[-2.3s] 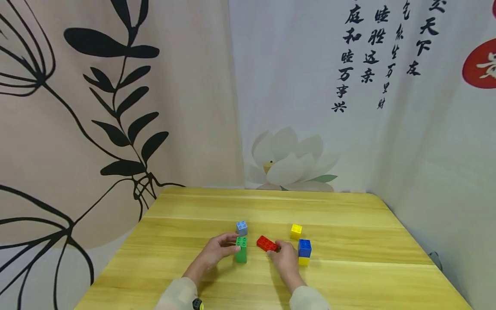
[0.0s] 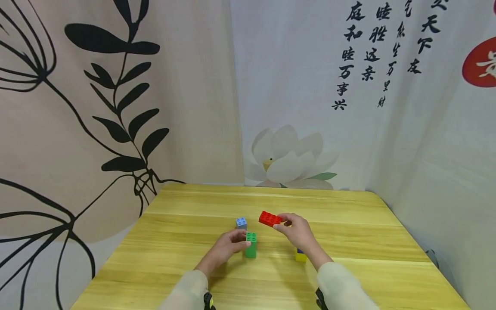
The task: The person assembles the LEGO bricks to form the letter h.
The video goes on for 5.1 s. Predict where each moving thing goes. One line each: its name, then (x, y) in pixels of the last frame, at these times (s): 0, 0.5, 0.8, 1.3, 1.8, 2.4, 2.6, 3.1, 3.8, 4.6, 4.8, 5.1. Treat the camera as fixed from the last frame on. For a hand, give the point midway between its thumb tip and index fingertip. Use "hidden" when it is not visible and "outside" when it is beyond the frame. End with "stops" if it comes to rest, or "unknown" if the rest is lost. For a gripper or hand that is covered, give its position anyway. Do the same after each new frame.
green brick stack: (251, 245) (263, 245) (269, 245) (277, 247) (282, 247) (285, 249) (285, 249) (286, 251) stops
long red brick: (270, 220) (288, 217) (295, 221) (298, 227) (296, 231) (294, 235) stops
left hand: (246, 237) (258, 237) (264, 239) (273, 239) (278, 239) (280, 239) stops
right hand: (270, 221) (289, 219) (296, 222) (299, 227) (297, 230) (295, 234) stops

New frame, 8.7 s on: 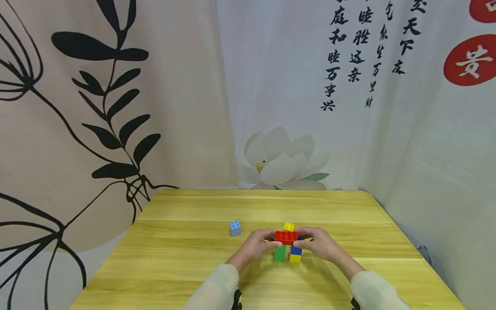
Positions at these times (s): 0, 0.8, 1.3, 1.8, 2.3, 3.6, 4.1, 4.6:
right hand: (288, 237) (288, 237) (287, 237) (288, 236) (288, 236) (288, 236) (297, 226) (295, 223)

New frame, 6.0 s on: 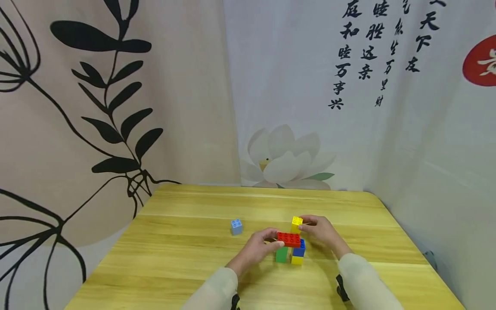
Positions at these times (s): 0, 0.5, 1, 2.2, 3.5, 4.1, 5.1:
yellow square brick: (296, 225) (298, 214) (293, 215) (285, 230) stops
right hand: (294, 222) (295, 212) (290, 212) (281, 227) stops

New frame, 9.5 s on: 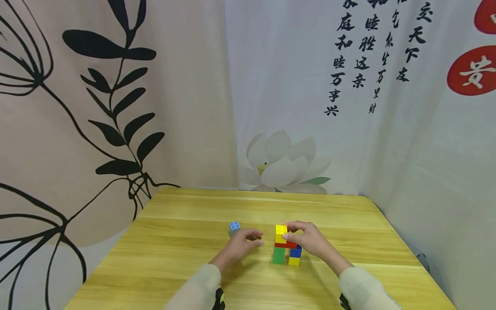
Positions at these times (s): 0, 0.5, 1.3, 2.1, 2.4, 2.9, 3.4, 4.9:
light blue square brick: (235, 227) (235, 227) (235, 227) (235, 229) (235, 229) (234, 229) (237, 223) (260, 215)
left hand: (258, 238) (235, 218) (225, 223) (228, 225) (229, 226) (228, 227) (231, 221) (255, 213)

